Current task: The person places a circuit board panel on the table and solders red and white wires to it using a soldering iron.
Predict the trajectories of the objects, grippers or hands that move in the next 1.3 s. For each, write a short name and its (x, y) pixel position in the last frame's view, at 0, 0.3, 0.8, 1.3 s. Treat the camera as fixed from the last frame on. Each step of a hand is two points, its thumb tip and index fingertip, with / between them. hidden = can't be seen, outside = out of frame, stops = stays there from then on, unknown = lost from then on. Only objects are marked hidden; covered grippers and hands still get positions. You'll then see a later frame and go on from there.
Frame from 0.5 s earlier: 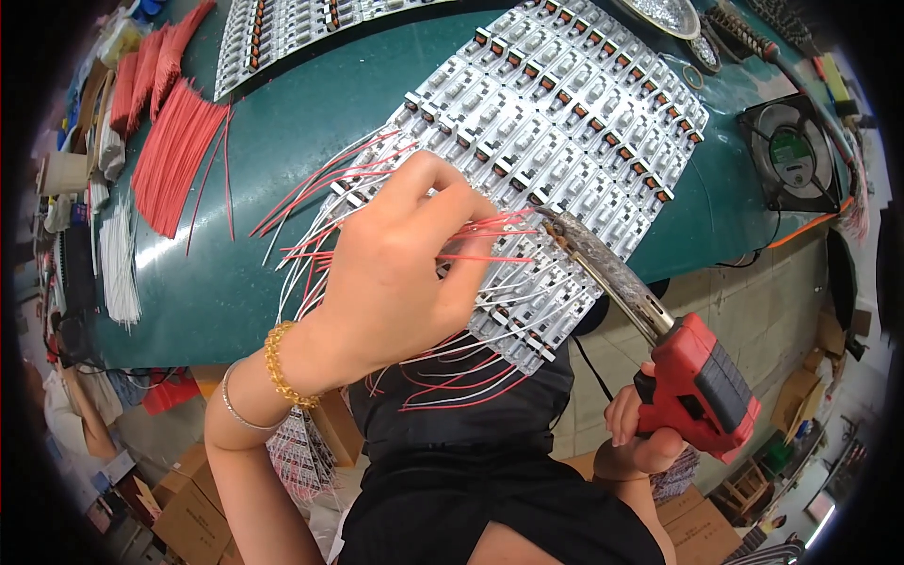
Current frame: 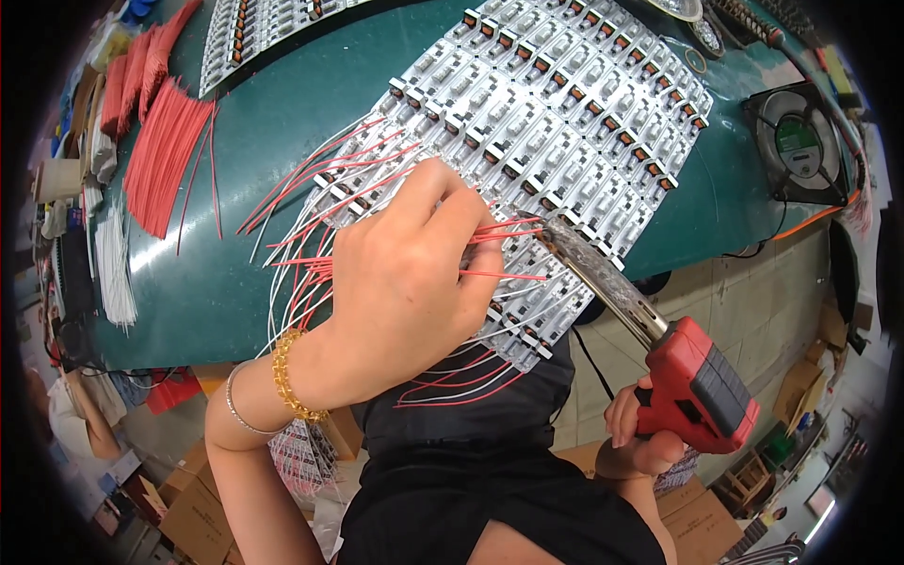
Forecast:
red soldering gun: (675, 360) (686, 369) (687, 364) (703, 382)
small bunch of red wires: (483, 237) (486, 235) (463, 235) (505, 243)
left hand: (481, 239)/(470, 233) (481, 239)/(469, 233) (467, 218)/(454, 216) (500, 250)/(491, 242)
right hand: (675, 461)/(638, 360) (670, 461)/(637, 369) (683, 462)/(652, 355) (691, 477)/(657, 368)

